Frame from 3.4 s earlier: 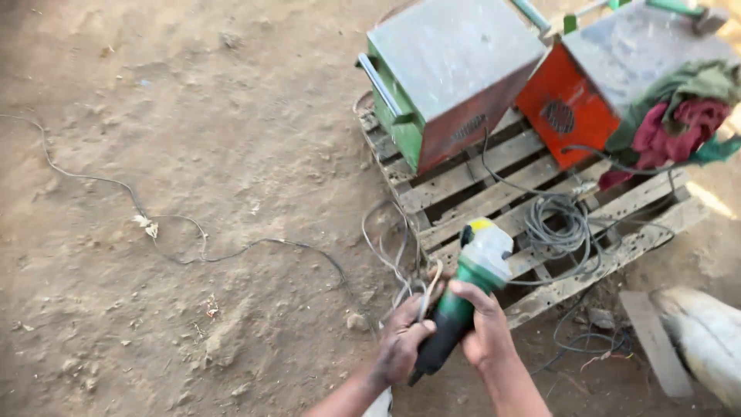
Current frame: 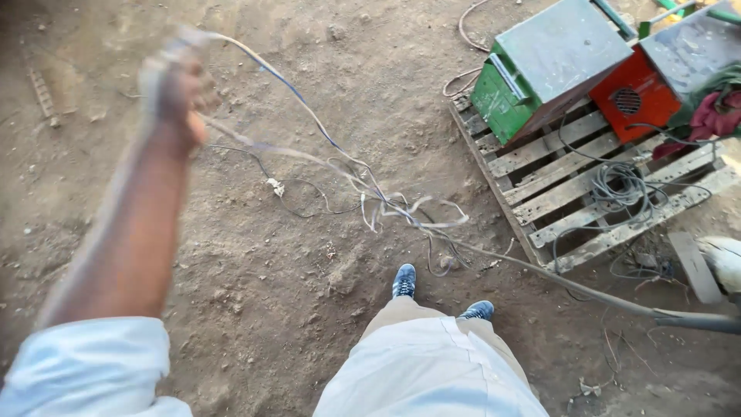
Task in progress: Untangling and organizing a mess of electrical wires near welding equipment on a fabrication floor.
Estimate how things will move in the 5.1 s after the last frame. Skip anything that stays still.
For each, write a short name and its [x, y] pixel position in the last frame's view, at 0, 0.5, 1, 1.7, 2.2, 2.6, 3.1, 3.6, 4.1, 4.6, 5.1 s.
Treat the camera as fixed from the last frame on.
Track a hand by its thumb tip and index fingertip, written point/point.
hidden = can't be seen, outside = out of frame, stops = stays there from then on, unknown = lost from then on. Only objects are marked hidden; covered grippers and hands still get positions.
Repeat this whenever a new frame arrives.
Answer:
green and black angle grinder: hidden hidden hidden [733, 235] [634, 50] [564, 48] [551, 51] stops
long grey and blue power cord: [376, 197] [435, 257] [478, 239] [485, 199] [529, 131] [507, 127] [499, 121] [492, 132] [505, 160] [503, 180] [512, 161]
left hand: [191, 54]/[200, 41] [410, 264]/[407, 266] [498, 171]/[509, 162] [525, 231]/[526, 239] [581, 95]/[579, 85] [547, 78]/[550, 76] [532, 96]/[534, 94] [553, 82]/[555, 81] [539, 202]/[541, 233] [328, 209]/[321, 232] [502, 182]/[497, 179]

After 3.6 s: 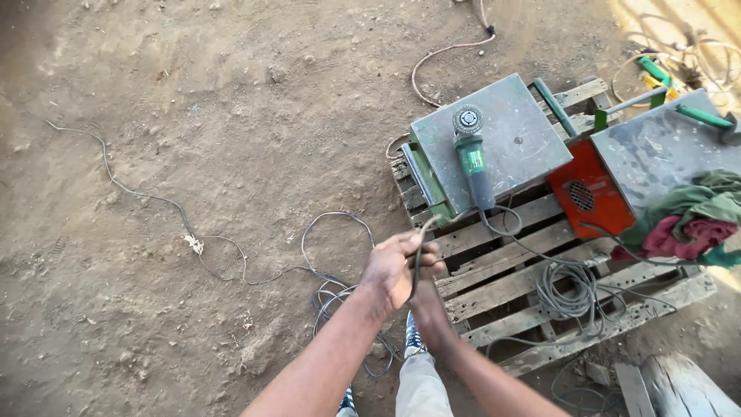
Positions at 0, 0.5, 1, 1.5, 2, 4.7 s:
long grey and blue power cord: [342, 287] [326, 354] [305, 397] outside [279, 406] outside
left hand: [417, 238]/[423, 234] outside [82, 401]/outside outside [125, 402]/[126, 407] outside
right hand: [412, 283]/[409, 284] [543, 308]/[533, 304] [633, 353]/[631, 336] outside outside unknown

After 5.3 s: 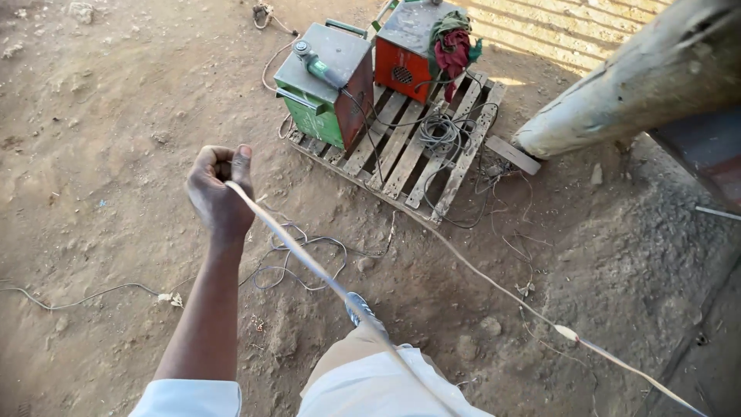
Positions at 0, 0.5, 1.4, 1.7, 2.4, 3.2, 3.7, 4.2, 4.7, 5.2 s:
long grey and blue power cord: [330, 280] [387, 295] [383, 260] [368, 222] [386, 177] [405, 204] [399, 225] [417, 220] [392, 208] [402, 240]
left hand: [247, 146]/[244, 162] [282, 190]/[270, 204] [370, 219]/[380, 211] [234, 185]/[233, 185] [242, 96]/[243, 99] [267, 154]/[268, 152] [350, 158]/[350, 148] [376, 252]/[398, 229] [375, 110]/[391, 121] [321, 95]/[322, 98]

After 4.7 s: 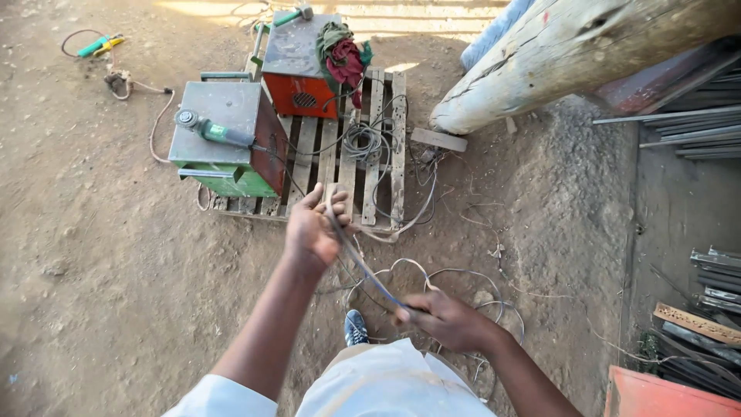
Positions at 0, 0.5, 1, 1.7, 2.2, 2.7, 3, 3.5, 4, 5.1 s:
long grey and blue power cord: [388, 290] [403, 302] [427, 315] [438, 314] [431, 319] [450, 308] [457, 266] [459, 198] [427, 196] [440, 204]
left hand: [321, 189]/[343, 194] [254, 195]/[257, 198] [409, 273]/[416, 299] [420, 244]/[426, 227] [425, 205]/[427, 203] [421, 226]/[421, 225] [428, 215]/[427, 214] [433, 159]/[433, 158] [415, 167]/[415, 167] [420, 158]/[421, 157]
right hand: [401, 315]/[417, 331] [499, 352]/[491, 354] [429, 233]/[415, 220] [448, 245]/[433, 237] [447, 252]/[434, 248] [452, 260]/[441, 266] [456, 249]/[454, 253] [456, 178]/[455, 181] [426, 175]/[426, 177] [442, 155]/[443, 158]

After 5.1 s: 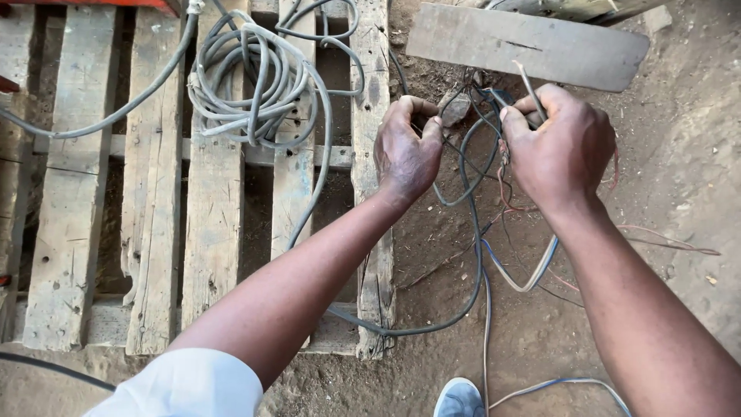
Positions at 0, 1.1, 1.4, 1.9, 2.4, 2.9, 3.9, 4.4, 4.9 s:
long grey and blue power cord: [509, 284] [514, 284] [512, 284] [508, 289] [509, 289] [507, 290] [499, 291] [491, 283] [488, 278]
left hand: [436, 120]/[436, 117] [465, 136]/[465, 114] [466, 130]/[467, 114] [463, 117]/[463, 106] [475, 111]/[468, 97] [469, 114]/[465, 94] [471, 125]/[459, 92] [476, 119]/[457, 90] [467, 124]/[461, 92]
right hand: [515, 106]/[519, 114] [497, 111]/[508, 119] [489, 109]/[501, 118] [492, 116]/[493, 119] [496, 117]/[496, 119] [479, 111]/[486, 118] [483, 112]/[489, 118] [485, 110]/[490, 114] [483, 119]/[489, 115]

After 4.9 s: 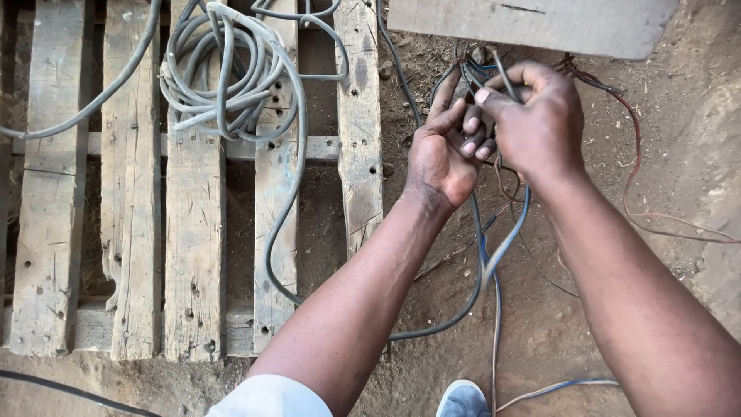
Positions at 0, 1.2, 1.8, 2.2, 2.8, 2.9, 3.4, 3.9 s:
long grey and blue power cord: [489, 276] [499, 288] [502, 285] [502, 283] [479, 261] stops
left hand: [464, 104]/[457, 69] [465, 98]/[460, 66] [468, 105]/[454, 67] [475, 111]/[451, 67] [469, 108]/[453, 64] [469, 108]/[454, 65] [448, 90]/[456, 67] [419, 99]/[449, 98]
right hand: [481, 97]/[488, 93] [487, 93]/[493, 95] [490, 88]/[494, 90] [489, 89]/[491, 91] [482, 75]/[488, 77] [478, 71]/[484, 76] [476, 82]/[480, 84] [498, 92]/[505, 94]

